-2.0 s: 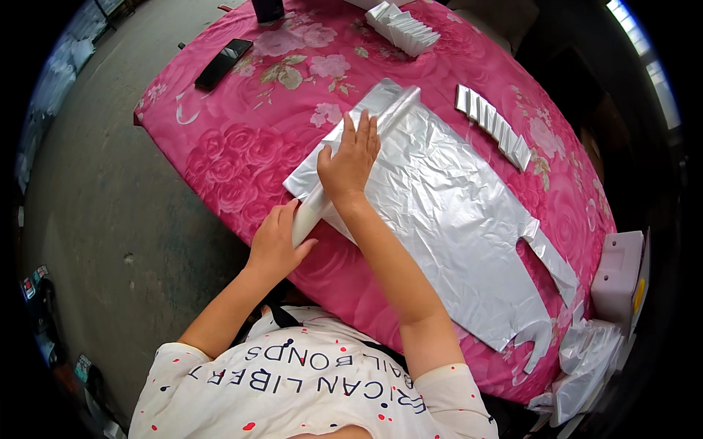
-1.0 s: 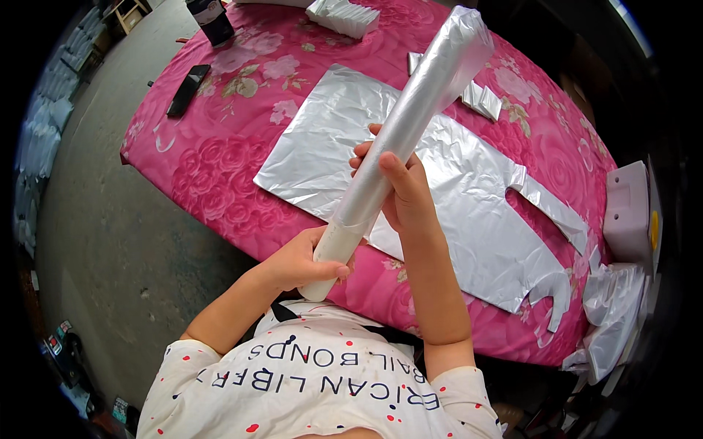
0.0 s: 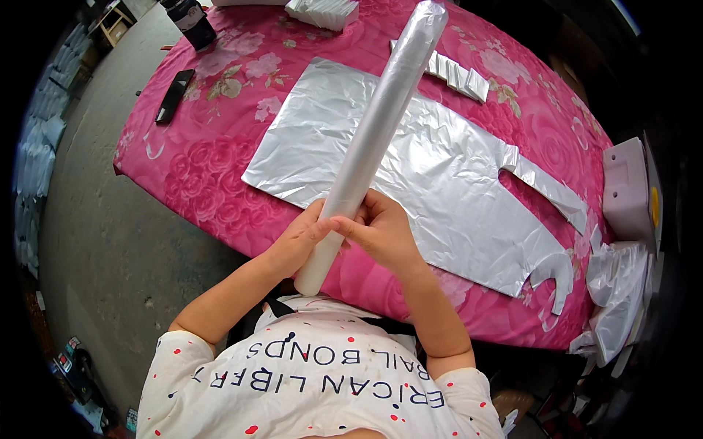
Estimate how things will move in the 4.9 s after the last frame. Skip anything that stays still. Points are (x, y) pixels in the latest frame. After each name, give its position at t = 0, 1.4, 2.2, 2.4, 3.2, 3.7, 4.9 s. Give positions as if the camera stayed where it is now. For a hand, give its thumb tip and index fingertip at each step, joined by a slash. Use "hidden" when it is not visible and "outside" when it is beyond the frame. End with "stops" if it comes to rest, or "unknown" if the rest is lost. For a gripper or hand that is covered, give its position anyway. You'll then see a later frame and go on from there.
white plastic tube: (369, 150) (334, 232) (380, 259) (397, 216) (400, 215) (498, 198) (436, 147)
translucent white plastic apron: (384, 115) (352, 215) (419, 192) (416, 192) (415, 180) (410, 191) (404, 218)
left hand: (329, 212)/(350, 212) (303, 275)/(304, 270) (310, 264)/(326, 239) (370, 222)/(384, 191) (382, 296)/(405, 251) (378, 282)/(410, 232) (356, 291)/(366, 282)
right hand: (331, 219)/(340, 206) (412, 156)/(415, 163) (469, 142)/(470, 149) (461, 138)/(462, 144) (413, 223)/(420, 193) (496, 209)/(506, 197) (405, 249)/(388, 230)

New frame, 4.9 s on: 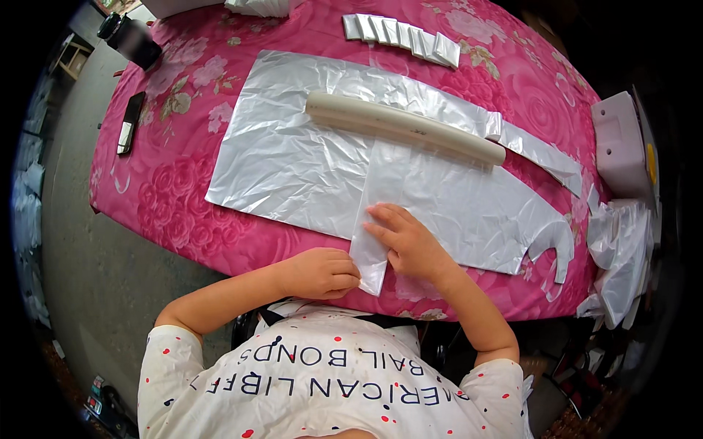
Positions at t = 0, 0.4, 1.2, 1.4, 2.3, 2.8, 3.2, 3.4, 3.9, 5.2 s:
translucent white plastic apron: (383, 209) (384, 208) (390, 176) (390, 177) (382, 213) (382, 196) (380, 193) (378, 193) (388, 197) (288, 256)
left hand: (345, 293)/(354, 283) (353, 265)/(375, 232) (378, 222)/(377, 175) (385, 240)/(382, 186) (363, 260)/(379, 230) (367, 205)/(355, 167) (369, 203)/(350, 162) (368, 201)/(347, 161) (393, 222)/(385, 169) (276, 292)/(294, 297)
right hand: (390, 242)/(368, 224) (388, 230)/(378, 215) (396, 193)/(395, 206) (395, 193)/(396, 207) (398, 237)/(386, 227) (397, 200)/(395, 209) (394, 195)/(399, 208) (393, 194)/(397, 209) (393, 188)/(397, 205) (274, 281)/(283, 220)

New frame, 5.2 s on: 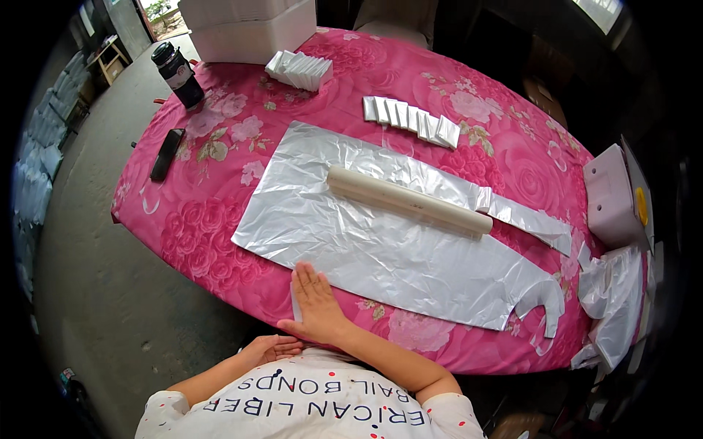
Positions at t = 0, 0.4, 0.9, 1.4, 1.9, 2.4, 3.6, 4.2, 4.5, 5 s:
white plastic tube: (411, 201) (411, 201) (411, 201) (411, 199) (424, 253) (450, 263) (461, 268) (450, 268) stops
translucent white plastic apron: (297, 302) (376, 217) (451, 131) stops
translucent white plastic apron: (390, 228) (390, 228) (390, 228) (390, 228) (390, 228) (390, 228) (390, 228) (390, 228) (390, 228) (422, 233)
left hand: (279, 334)/(295, 342) (287, 337)/(289, 334) (313, 317)/(320, 296) (317, 312)/(327, 290) (412, 284)/(419, 246) (432, 299)/(450, 262) (447, 284)/(446, 269) (313, 199)/(318, 182) (424, 276)/(438, 249) (426, 277)/(435, 250)
right hand: (280, 321)/(296, 271) (288, 329)/(280, 313) (460, 134)/(459, 133) (428, 204)/(433, 181) (418, 298)/(433, 273) (534, 287)/(547, 287) (446, 299)/(455, 291) (414, 337)/(430, 338) (414, 341)/(430, 341) (459, 214)/(458, 238)

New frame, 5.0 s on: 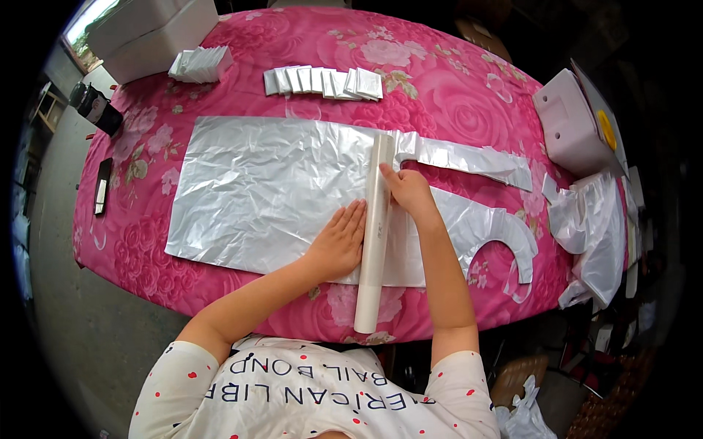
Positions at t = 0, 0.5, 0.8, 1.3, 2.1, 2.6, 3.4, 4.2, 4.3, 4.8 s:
white plastic tube: (377, 229) (377, 229) (377, 229) (369, 237) (375, 228) (243, 211) (205, 194) (280, 258) (276, 280) (272, 282)
translucent white plastic apron: (349, 198) (338, 193) (337, 194) (321, 214) (335, 208) (236, 198) (208, 177) (288, 237) (287, 259) (277, 264)
left hand: (363, 243)/(367, 212) (363, 244)/(366, 213) (368, 246)/(372, 212) (349, 182)/(355, 150) (342, 161)/(342, 125) (192, 198)/(186, 174) (210, 279)/(187, 247) (267, 299)/(274, 303) (259, 316)/(266, 319) (249, 329)/(255, 326)
right hand: (385, 168)/(392, 193) (409, 85)/(397, 76) (214, 186)/(218, 165) (370, 223)/(373, 190) (380, 247)/(384, 209) (212, 305)/(193, 290) (195, 194)/(227, 160) (296, 193)/(306, 188) (328, 179)/(332, 175) (330, 190)/(335, 196)

